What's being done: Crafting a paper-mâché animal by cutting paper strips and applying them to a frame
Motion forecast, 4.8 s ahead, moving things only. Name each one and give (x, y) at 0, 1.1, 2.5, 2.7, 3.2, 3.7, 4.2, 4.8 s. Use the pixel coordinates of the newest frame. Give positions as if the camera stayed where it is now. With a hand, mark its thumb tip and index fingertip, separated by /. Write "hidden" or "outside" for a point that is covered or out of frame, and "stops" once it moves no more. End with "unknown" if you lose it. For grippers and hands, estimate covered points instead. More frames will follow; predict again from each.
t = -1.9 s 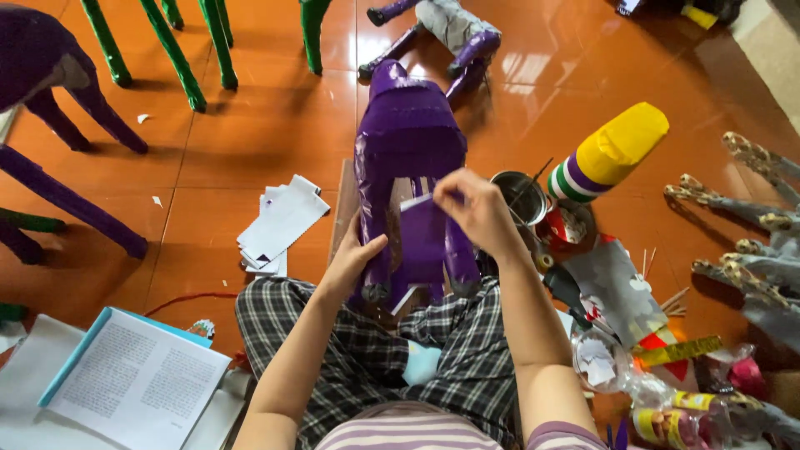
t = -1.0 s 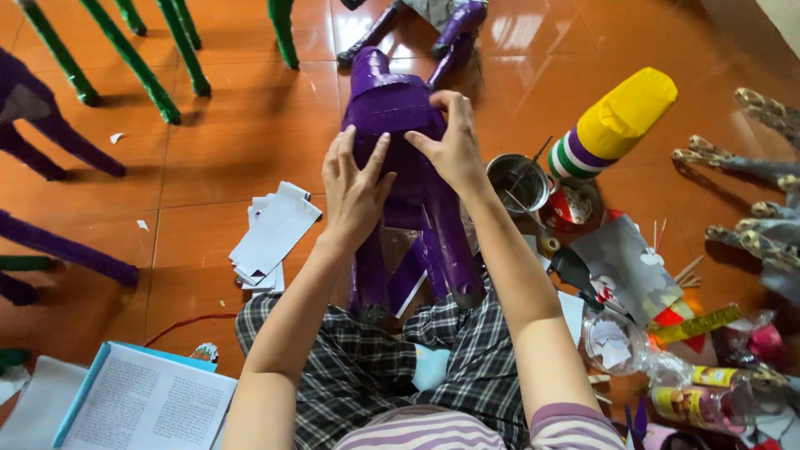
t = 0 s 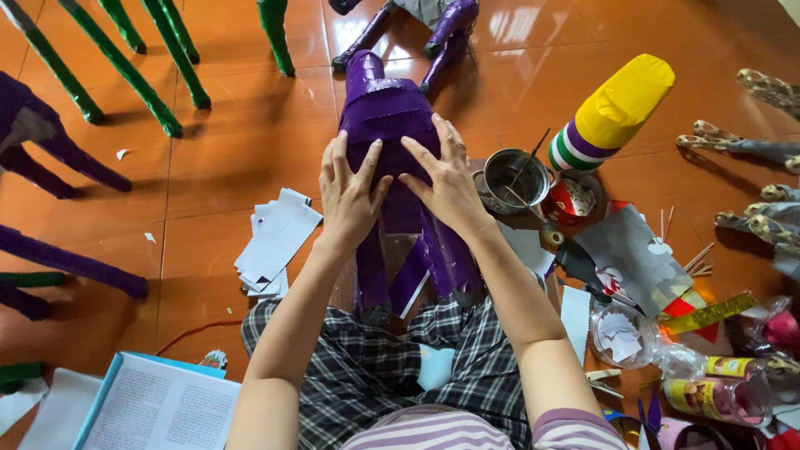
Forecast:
single purple paper strip: (398, 165) (395, 183) (396, 178) (395, 179) (394, 178) (391, 174) (395, 181) (396, 181)
left hand: (390, 177)/(378, 142) (388, 204)/(329, 152) (376, 211)/(351, 191) (376, 212)/(351, 193) (377, 216)/(355, 196) (377, 212)/(345, 186) (382, 214)/(355, 189) (381, 213)/(355, 189)
right hand: (401, 174)/(402, 137) (403, 222)/(387, 209) (396, 193)/(387, 194) (391, 196)/(390, 196) (381, 186)/(387, 162) (379, 186)/(376, 194) (404, 188)/(380, 205) (385, 203)/(402, 198)

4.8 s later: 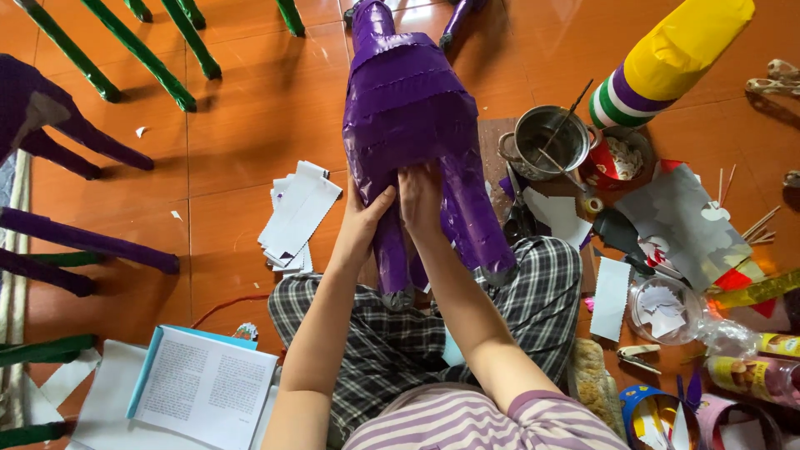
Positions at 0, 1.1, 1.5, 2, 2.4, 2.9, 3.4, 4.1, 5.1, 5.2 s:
large purple paper-mâché animal: (409, 112) (409, 109) (382, 102) (376, 124) (383, 124) (381, 122) (369, 126) stops
left hand: (396, 186)/(368, 159) (398, 245)/(380, 225) (350, 220)/(324, 204) (327, 235)/(307, 230) (331, 228)/(311, 223) (332, 231)/(295, 210) (295, 247)/(281, 234) (299, 238)/(288, 231) (487, 283)/(484, 287) (504, 281)/(495, 287)
right hand: (403, 170)/(421, 164) (394, 248)/(399, 208) (426, 309)/(416, 261) (424, 214)/(432, 210) (427, 208)/(435, 201) (433, 221)/(453, 206) (414, 259)/(414, 254) (322, 216)/(325, 200) (650, 174)/(640, 173) (660, 147)/(653, 147)

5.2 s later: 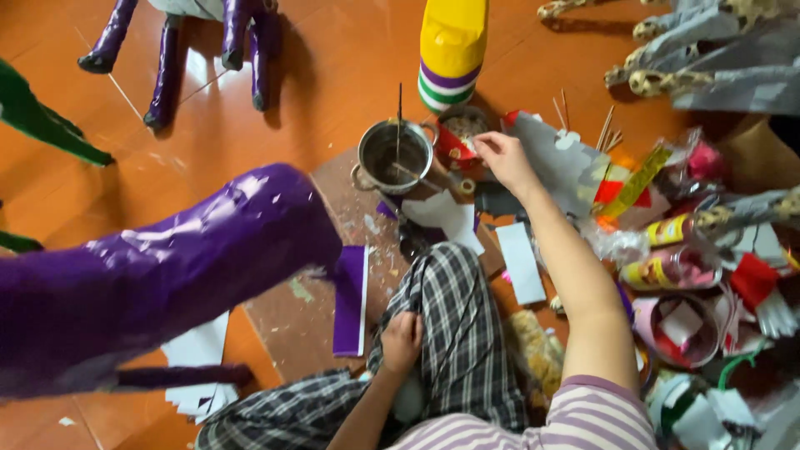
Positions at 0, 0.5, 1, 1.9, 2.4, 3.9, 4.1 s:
large purple paper-mâché animal: (175, 269) (175, 269) (175, 269) (175, 269) (168, 246) outside outside
yellow paper boot with striped cuff: (452, 50) (453, 42) (493, 58) (567, 88) stops
left hand: (419, 320)/(414, 329) (411, 314)/(408, 323) (412, 309)/(407, 319) (424, 305)/(418, 302) (371, 330)/(367, 329) (361, 307)/(357, 310) (362, 307)/(359, 310)
right hand: (475, 142)/(471, 142) outside unknown

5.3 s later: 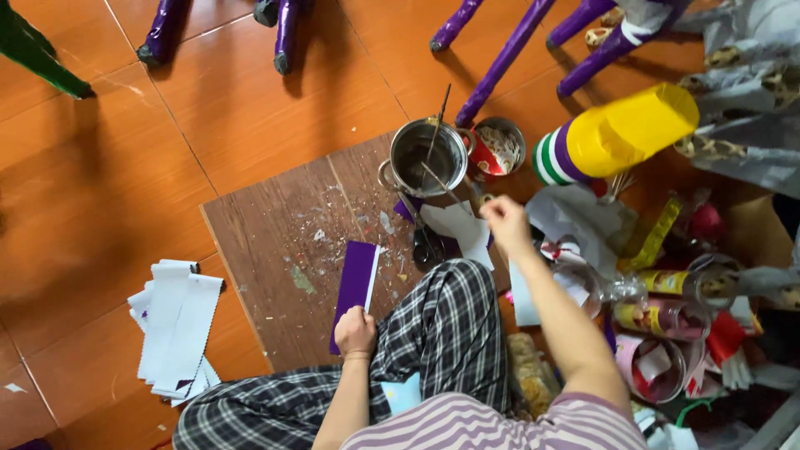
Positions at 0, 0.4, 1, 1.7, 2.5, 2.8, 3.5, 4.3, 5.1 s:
large purple paper-mâché animal: (631, 19) (631, 19) outside outside outside stops
partly covered bamboo animal frame with purple legs: (231, 18) (231, 18) (231, 18) (231, 18) (231, 18) outside (230, 150) (188, 297) outside
left hand: (364, 312)/(362, 316) (360, 311)/(359, 315) (359, 311)/(358, 314) (357, 313)/(356, 317) (366, 314)/(361, 317) (362, 314)/(359, 318) (357, 306)/(352, 308) (229, 439)/(193, 395) outside
right hand: (482, 206)/(481, 206) (507, 68)/(545, 46) (486, 31)/(501, 26) (473, 52)/(509, 25) (360, 27)/(351, 28) outside/(264, 9) (277, 269)/(285, 239) (323, 386)/(330, 333) outside/(217, 434)

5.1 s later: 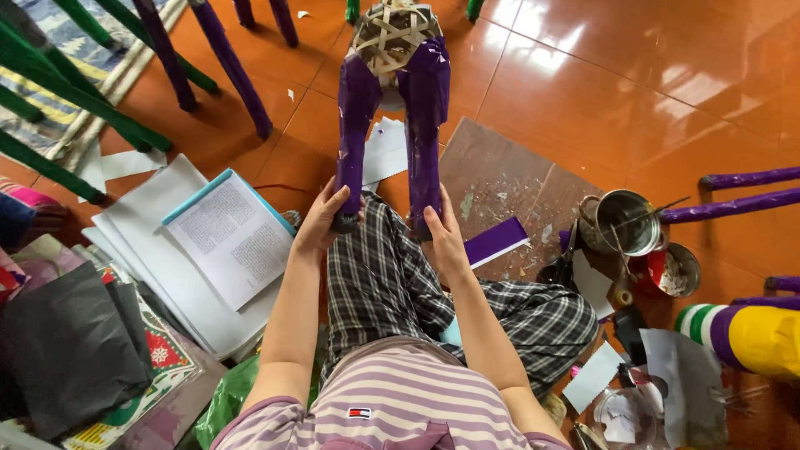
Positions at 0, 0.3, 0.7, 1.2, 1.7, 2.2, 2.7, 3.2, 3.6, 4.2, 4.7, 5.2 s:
partly covered bamboo animal frame with purple legs: (395, 60) (401, 60) (400, 57) (425, 62) (422, 58) (405, 59) (392, 61) (394, 58) (396, 54) (418, 62) (421, 77) (416, 86)
wooden glue applicator stick: (619, 250) (619, 250) (619, 250) (618, 244) (581, 237) (488, 187) (442, 157) (457, 148) (469, 143) (627, 246) (628, 256) (628, 256)
left hand: (349, 187)/(349, 170) (332, 180)/(352, 180) (361, 228)/(376, 232) (410, 210)/(424, 198) (435, 214)/(417, 192) (431, 112)/(437, 76) (455, 98)/(458, 72) (461, 99)/(467, 73) (469, 96)/(470, 77) (450, 195)/(427, 165) (443, 220)/(426, 189) (442, 226)/(425, 195)
right hand: (433, 206)/(439, 180) (445, 211)/(447, 188) (589, 250)/(604, 250) (625, 261)/(622, 257) (568, 249)/(571, 249) (493, 218)/(489, 211) (448, 187)/(441, 181) (463, 187)/(455, 180) (475, 193)/(471, 182) (621, 272)/(623, 263) (485, 144)/(463, 146) (455, 118)/(453, 119)

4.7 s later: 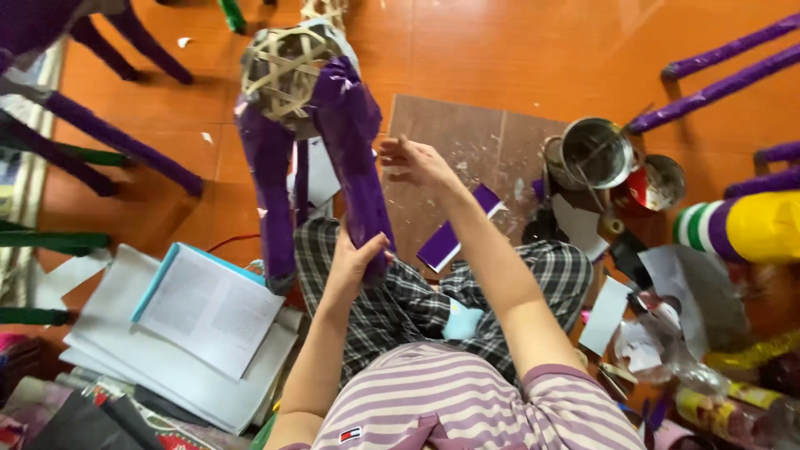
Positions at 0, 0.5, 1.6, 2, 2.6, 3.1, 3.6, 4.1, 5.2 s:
partly covered bamboo animal frame with purple legs: (306, 87) (309, 95) (300, 90) (298, 121) (301, 89) stops
stack of purple paper strips with white backs: (455, 230) (455, 230) (455, 230) (455, 230) (465, 219) (476, 226) (456, 212) (450, 213) (438, 209)
wooden glue applicator stick: (592, 194) (592, 194) (592, 194) (592, 194) (592, 194) (592, 194) (585, 173) (577, 178) (436, 223)
left hand: (386, 235)/(360, 205) (386, 243)/(361, 211) (381, 245)/(370, 225) (356, 258)/(355, 226) (379, 277)/(394, 267) (447, 256)/(451, 238) (436, 236)/(433, 228) (425, 230)/(425, 227) (434, 251)/(432, 246)
right hand: (405, 135)/(385, 141) (363, 116)/(363, 117) (380, 104)/(375, 79) (463, 244)/(466, 239) (431, 259)/(431, 253) (490, 221)/(492, 216) (585, 197)/(587, 193) (570, 204)/(560, 201) (454, 262)/(450, 244)

